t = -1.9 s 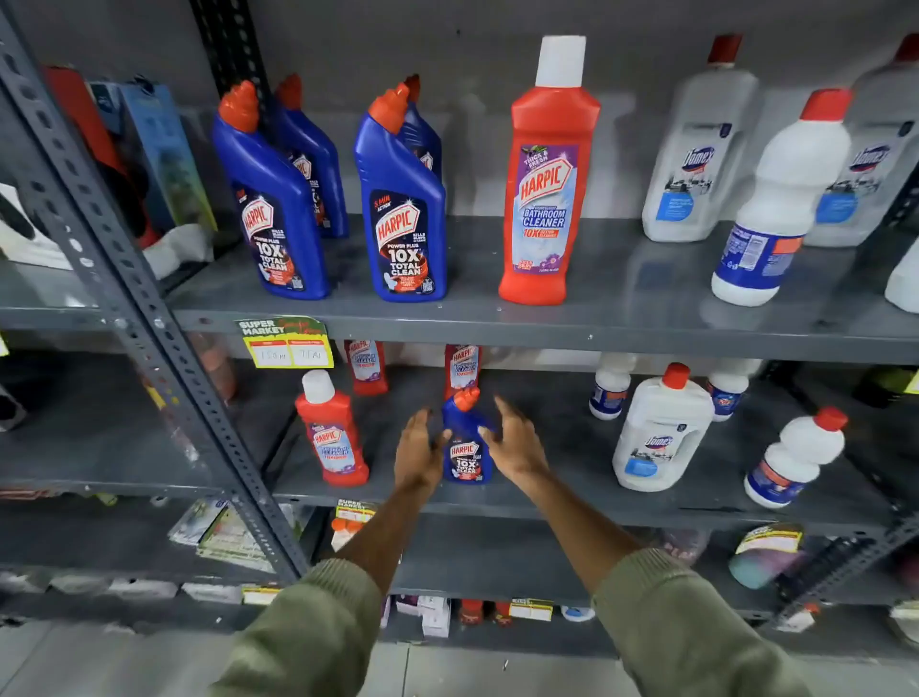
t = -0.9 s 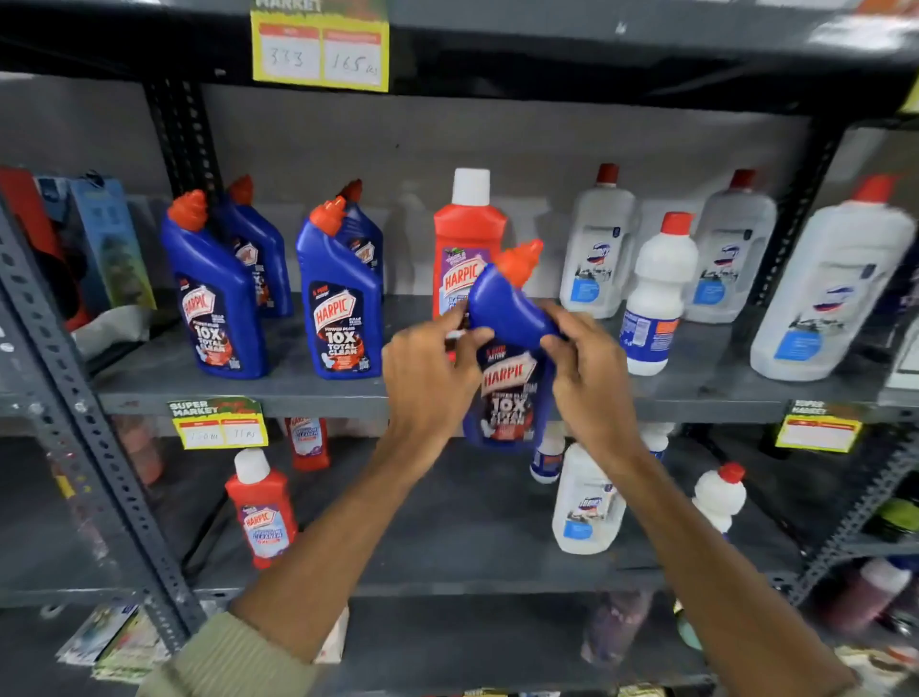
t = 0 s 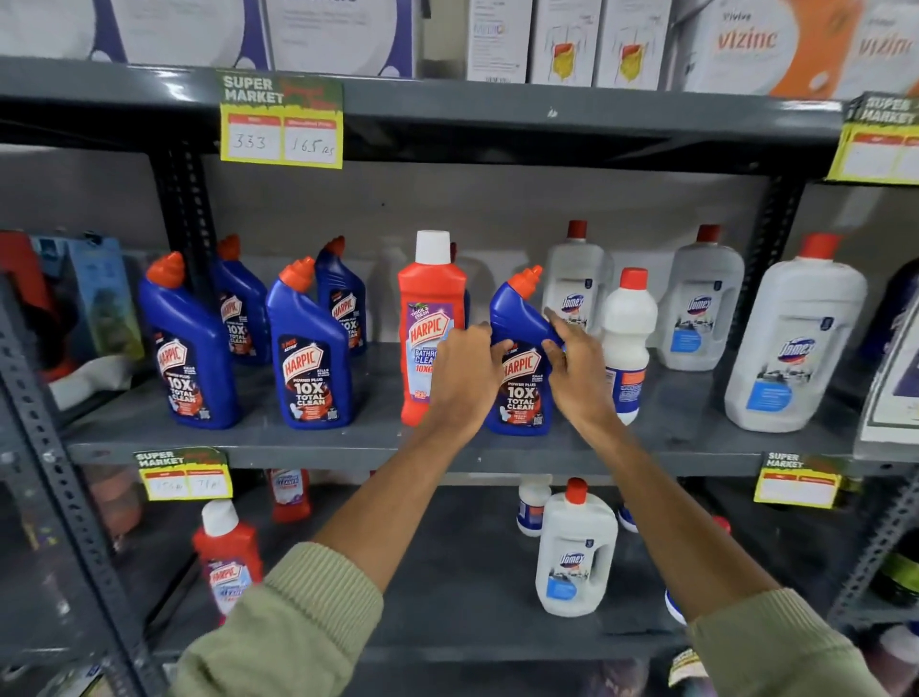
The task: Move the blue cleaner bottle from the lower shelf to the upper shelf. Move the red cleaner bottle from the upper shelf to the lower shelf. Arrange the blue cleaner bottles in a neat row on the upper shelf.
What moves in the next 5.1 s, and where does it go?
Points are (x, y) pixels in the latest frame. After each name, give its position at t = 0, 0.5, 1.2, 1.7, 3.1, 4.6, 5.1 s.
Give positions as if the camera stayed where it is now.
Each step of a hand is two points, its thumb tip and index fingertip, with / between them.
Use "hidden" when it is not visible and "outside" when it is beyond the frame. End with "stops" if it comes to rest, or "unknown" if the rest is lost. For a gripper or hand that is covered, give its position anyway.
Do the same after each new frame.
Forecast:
blue Harpic cleaner bottle: (520, 359) (426, 353) stops
red Harpic cleaner bottle: (429, 333) (431, 337) (385, 490) (377, 557) (396, 565) stops
left hand: (503, 332)/(491, 346) (411, 347)/(411, 342) (360, 516)/(368, 506) (361, 575)/(364, 569) (496, 379)/(482, 360) (518, 367)/(496, 335) (618, 362)/(615, 362)
right hand: (547, 337)/(552, 307) (446, 351)/(462, 334) (411, 514)/(417, 492) (388, 562)/(400, 545) (547, 376)/(578, 348) (552, 369)/(566, 344) (630, 358)/(630, 341)

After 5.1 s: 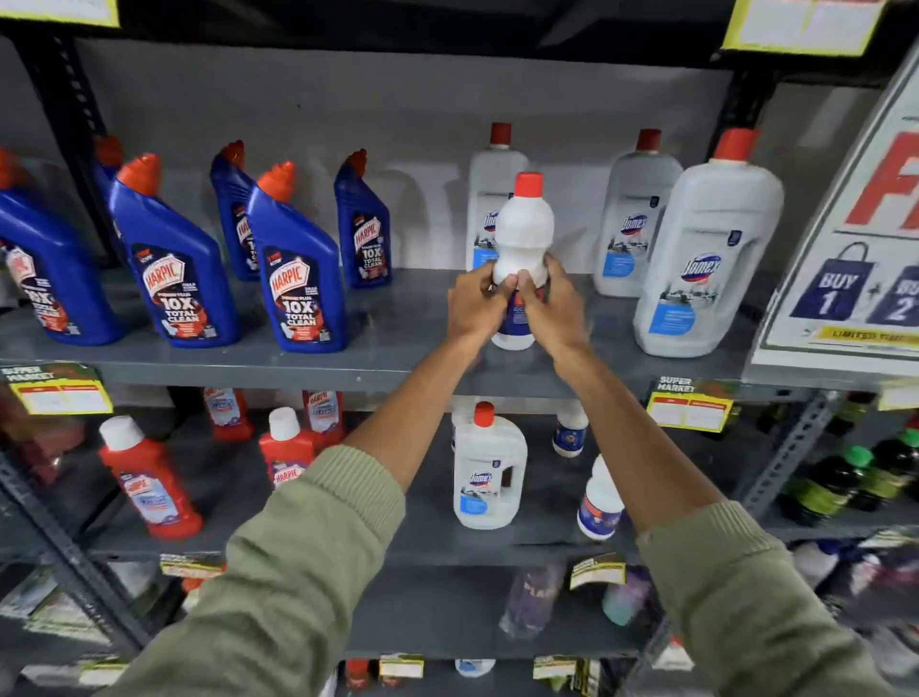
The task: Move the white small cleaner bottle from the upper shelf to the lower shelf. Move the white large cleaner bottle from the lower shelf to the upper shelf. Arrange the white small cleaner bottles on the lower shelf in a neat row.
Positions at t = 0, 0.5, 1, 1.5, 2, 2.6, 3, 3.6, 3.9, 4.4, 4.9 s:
small white bottle with red cap: (521, 263) (454, 369) (410, 474) (410, 465) (418, 466) stops
large white Domex bottle: (488, 469) (488, 469) (488, 469) (488, 469) (490, 469) (512, 479) (539, 283) (518, 251) (517, 252) (522, 244) (522, 244)
left hand: (511, 280)/(512, 281) (437, 416)/(440, 377) (406, 506)/(411, 491) (414, 492)/(396, 468) (484, 438)/(472, 418) (501, 463)/(504, 429) (539, 191)/(529, 156) (511, 155)/(502, 153) (506, 184)/(493, 159) (418, 381)/(427, 372) (409, 466)/(405, 459)
right hand: (522, 276)/(531, 259) (451, 408)/(466, 371) (415, 489)/(423, 467) (420, 501)/(429, 478) (502, 470)/(520, 443) (540, 487)/(541, 458) (584, 282)/(587, 248) (553, 228)/(555, 208) (553, 237)/(557, 215) (504, 375)/(500, 375) (418, 488)/(427, 450)

